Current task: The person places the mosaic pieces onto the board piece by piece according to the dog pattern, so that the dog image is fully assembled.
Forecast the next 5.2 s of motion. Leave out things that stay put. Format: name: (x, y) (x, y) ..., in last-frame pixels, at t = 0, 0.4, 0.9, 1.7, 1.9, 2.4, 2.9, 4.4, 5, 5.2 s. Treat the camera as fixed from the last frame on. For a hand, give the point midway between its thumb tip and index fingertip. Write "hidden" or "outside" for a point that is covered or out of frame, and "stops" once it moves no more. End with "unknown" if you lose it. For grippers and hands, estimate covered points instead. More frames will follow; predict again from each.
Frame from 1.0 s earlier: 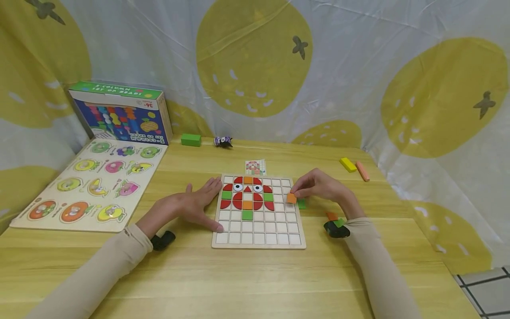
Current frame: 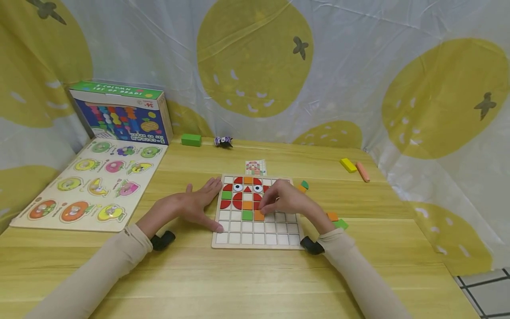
orange square tile: (301, 188) (301, 188) (302, 188) (302, 189) (302, 190) (300, 190) (299, 190) (270, 216) stops
right hand: (255, 213) (254, 215) (275, 190) (299, 191) (299, 191) (298, 191) (298, 187) (266, 212) (319, 203) (315, 201)

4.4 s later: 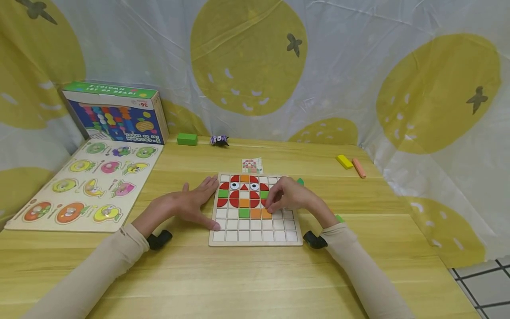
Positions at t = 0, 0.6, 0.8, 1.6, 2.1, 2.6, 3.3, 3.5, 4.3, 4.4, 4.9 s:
teal quarter-circle tile: (300, 181) (300, 181) (300, 181) (296, 184) (294, 184) (290, 193) (279, 213) stops
right hand: (262, 210) (315, 200) (312, 198) (294, 185) (292, 186) (286, 190) (274, 212) (273, 213) (292, 189) (290, 192) (290, 194)

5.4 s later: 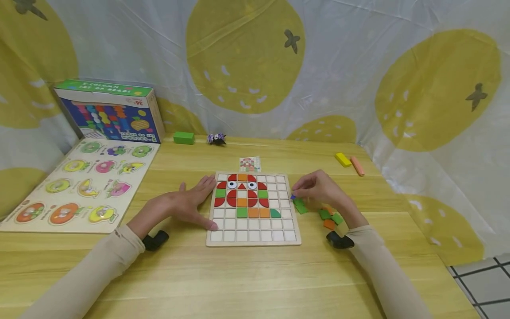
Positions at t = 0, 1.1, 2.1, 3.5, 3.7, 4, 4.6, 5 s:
blue semicircle tile: (293, 197) (286, 215) stops
green square tile: (298, 202) hidden (298, 199) (253, 214) (245, 221) (241, 224) stops
right hand: (289, 194) (281, 212) (294, 201) (247, 213) (239, 218) (234, 222) (242, 217) (310, 213)

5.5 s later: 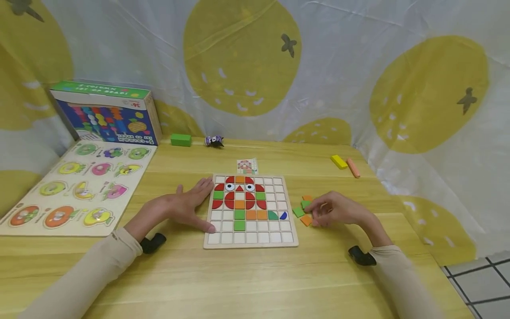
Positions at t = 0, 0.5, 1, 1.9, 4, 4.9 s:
orange square tile: (308, 198) (301, 189) (302, 191) (303, 194) (274, 208) (252, 226)
green square tile: (305, 205) (293, 194) stops
green square tile: (318, 209) (302, 198) (300, 204) stops
right hand: (306, 219) (296, 191) (296, 192) (298, 194) (272, 209) (250, 224)

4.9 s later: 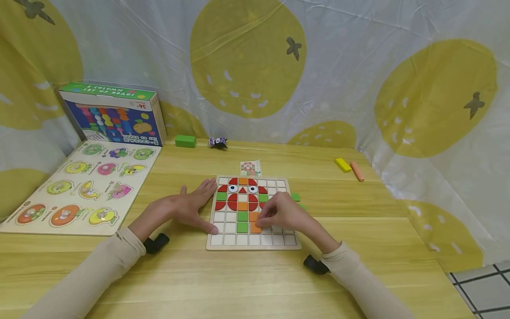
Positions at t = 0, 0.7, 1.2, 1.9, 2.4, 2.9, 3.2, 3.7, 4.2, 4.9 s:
orange square tile: (309, 225) (309, 225) (309, 225) (309, 226) (311, 225) (289, 224) (274, 226) (266, 228) stops
right hand: (252, 226) (253, 223) (301, 216) (306, 227) (309, 223) (286, 221) (272, 222) (264, 225) (265, 223) (291, 198)

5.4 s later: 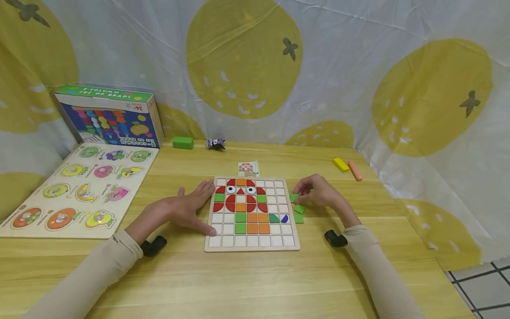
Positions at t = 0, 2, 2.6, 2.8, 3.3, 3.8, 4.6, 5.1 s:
green square tile: (294, 197) (276, 229) stops
green square tile: (300, 209) (300, 209) (300, 209) (300, 209) (299, 208) (298, 208) (279, 209) (250, 227)
right hand: (291, 199) (271, 226) (294, 205) (298, 208) (298, 210) (297, 208) (279, 207) (249, 224)

